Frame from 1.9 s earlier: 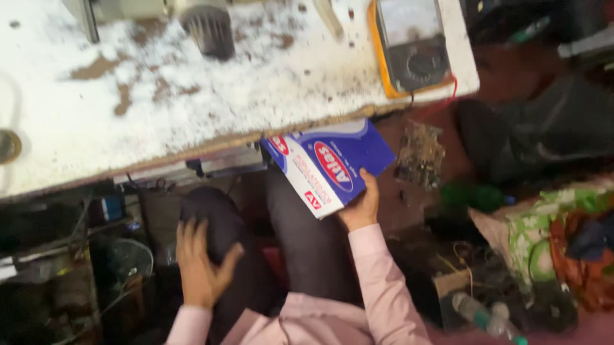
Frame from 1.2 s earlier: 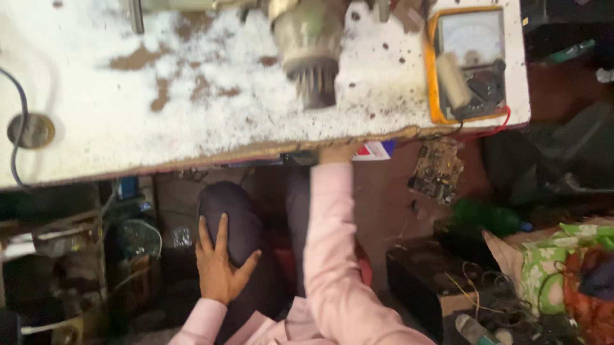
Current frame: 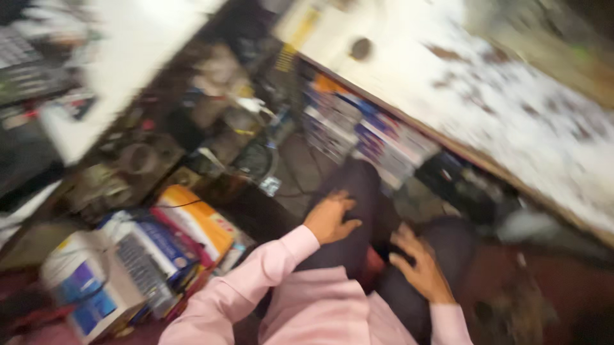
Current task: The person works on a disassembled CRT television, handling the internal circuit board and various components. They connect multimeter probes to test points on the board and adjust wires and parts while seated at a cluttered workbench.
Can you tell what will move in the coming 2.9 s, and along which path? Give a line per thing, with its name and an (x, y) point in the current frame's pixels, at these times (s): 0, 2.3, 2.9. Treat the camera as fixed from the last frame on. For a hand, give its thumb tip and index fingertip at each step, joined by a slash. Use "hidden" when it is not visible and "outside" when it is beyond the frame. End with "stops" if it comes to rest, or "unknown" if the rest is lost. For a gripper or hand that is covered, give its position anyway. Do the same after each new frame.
left hand: (361, 224)/(357, 201) outside (420, 233)/(425, 231)
right hand: (390, 258)/(392, 237) (429, 223)/(431, 219) (424, 220)/(418, 219)

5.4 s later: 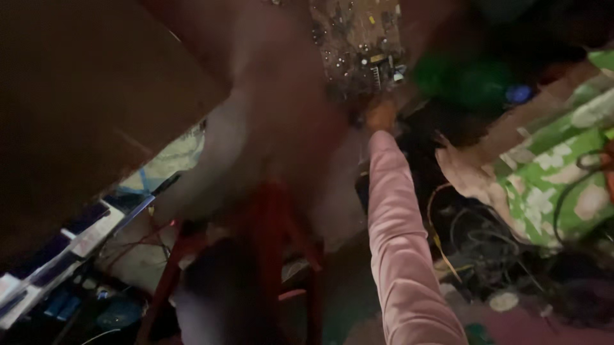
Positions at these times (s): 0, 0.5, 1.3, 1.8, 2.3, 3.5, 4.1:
large brown circuit board: (360, 43) (358, 35) (373, 90) (438, 258) hidden outside outside
right hand: (366, 95)/(372, 97) (370, 86)/(385, 78) (380, 112)/(380, 113) (486, 337)/(493, 325) unknown

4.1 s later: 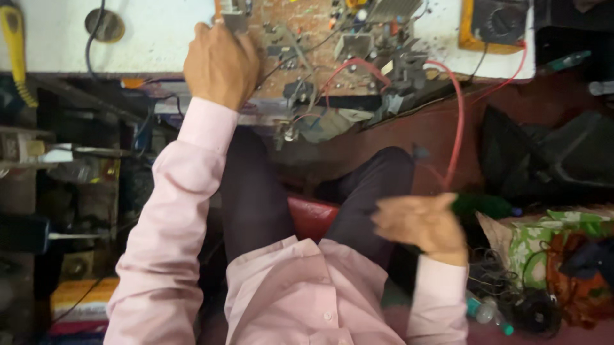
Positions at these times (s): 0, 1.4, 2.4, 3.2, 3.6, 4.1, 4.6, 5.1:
large brown circuit board: (321, 48) (315, 32) stops
small CRT socket board: (288, 132) (301, 181) (301, 201) (284, 195) (284, 192) (283, 189) (276, 183) (258, 195)
thin black wire with small white plug: hidden outside (485, 16) (482, 30) outside outside (467, 13) (467, 13)
left hand: (244, 31)/(226, 38) (297, 190)/(286, 177) (259, 183)/(278, 140) (269, 185)/(279, 168) (270, 183)/(279, 165) (271, 180)/(279, 163) (270, 176)/(281, 159) (252, 189)/(274, 175)
right hand: (465, 183)/(413, 208) outside outside outside outside outside (583, 198)/(550, 200) (342, 130)/(340, 126)

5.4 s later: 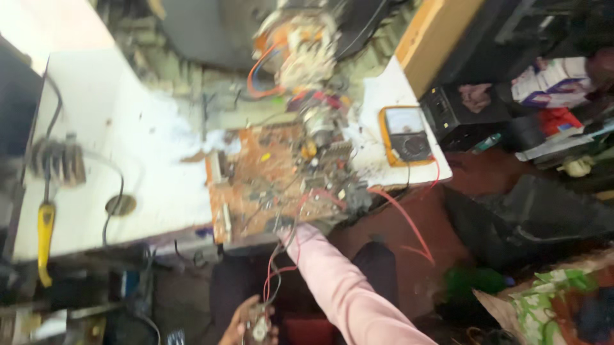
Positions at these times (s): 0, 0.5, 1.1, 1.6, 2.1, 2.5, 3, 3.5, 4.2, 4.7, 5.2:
small CRT socket board: (258, 326) (251, 320) (252, 326) (267, 342) (267, 343) (290, 221) (312, 195) (306, 194) (310, 193) stops
thin black wire with small white plug: (389, 148) (389, 148) (389, 148) (389, 148) (389, 148) (389, 111) (354, 166) (333, 161) (321, 165) (323, 168) (380, 143)
left hand: (244, 314)/(266, 287) (258, 289)/(282, 306) (237, 320)/(251, 290) (249, 338)/(264, 308) outside/(253, 290) (295, 248)/(267, 193) (326, 220)/(297, 176) (305, 214)/(300, 165) (312, 214)/(304, 168) (316, 209)/(304, 169) (318, 216)/(294, 174)
right hand: (267, 195)/(267, 193) (266, 198)/(266, 195) (260, 203)/(261, 200) (338, 330)/(325, 314) (396, 139)/(382, 118) (387, 109)/(382, 100) (363, 164)/(353, 163) (346, 157)/(341, 153) (328, 160)/(324, 159) (325, 169)/(323, 168) (382, 147)/(384, 142)

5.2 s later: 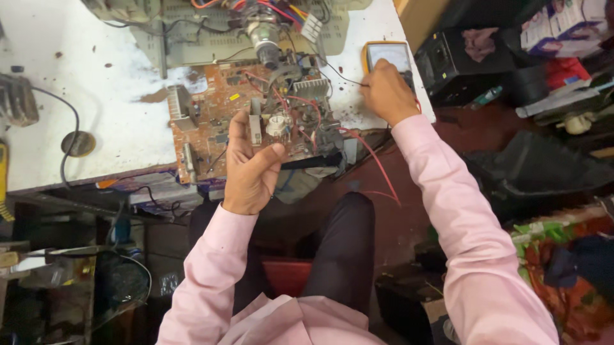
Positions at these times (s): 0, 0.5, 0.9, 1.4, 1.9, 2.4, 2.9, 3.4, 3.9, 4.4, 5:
small CRT socket board: (272, 127) (282, 107) (278, 106) (275, 106) (273, 108) (282, 108) (285, 108) (297, 123) (307, 137) (300, 141) (312, 146)
thin black wire with small white plug: (363, 84) (329, 96) (299, 100) (298, 101) (292, 104) (307, 102) (309, 104) (317, 117) hidden hidden hidden
multicolored cable with white connector: (311, 28) (311, 28) (311, 28) (311, 28) (311, 28) (311, 28) (311, 28) (311, 28) outside (303, 75) (232, 174)
left hand: (278, 148)/(254, 105) (295, 130)/(263, 93) (290, 124)/(260, 92) (286, 123)/(260, 94) (286, 126)/(255, 103) (299, 127)/(263, 104) (298, 128)/(267, 105) (310, 141)/(279, 120) (326, 150)/(293, 130) (323, 157)/(289, 134) (304, 182)/(295, 155)
right hand: (362, 87)/(364, 82) (332, 93)/(331, 95) (292, 87)/(298, 83) (287, 87)/(294, 82) (282, 98)/(289, 96) (299, 94)/(305, 96) (309, 93)/(302, 99) (318, 76)/(323, 69) outside (308, 105)/(300, 85) (261, 205)/(229, 195)

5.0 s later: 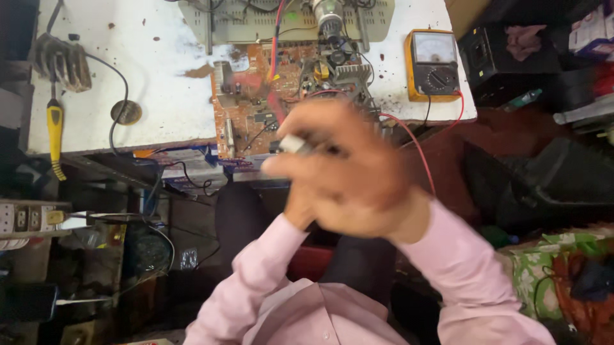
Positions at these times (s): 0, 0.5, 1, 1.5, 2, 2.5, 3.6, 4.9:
small CRT socket board: (354, 130) (367, 135) (426, 79) (494, 63) hidden hidden hidden hidden
multicolored cable with white connector: (293, 145) (323, 216) (252, 176) (278, 144) (340, 58) (340, 54) (353, 101) (357, 110)
left hand: (343, 166)/(335, 139) (352, 160)/(346, 122) (413, 131)/(409, 118) (478, 113)/(480, 103) (454, 163)/(458, 142) (326, 107)/(302, 62) (317, 147)/(322, 142) (316, 149)/(322, 143)
right hand: (317, 178)/(292, 165) (310, 230)/(301, 219) (256, 206)/(234, 175) (273, 171)/(258, 144) (339, 67)/(340, 54) (335, 58)/(341, 51) (362, 98)/(358, 91) (363, 111)/(359, 106)

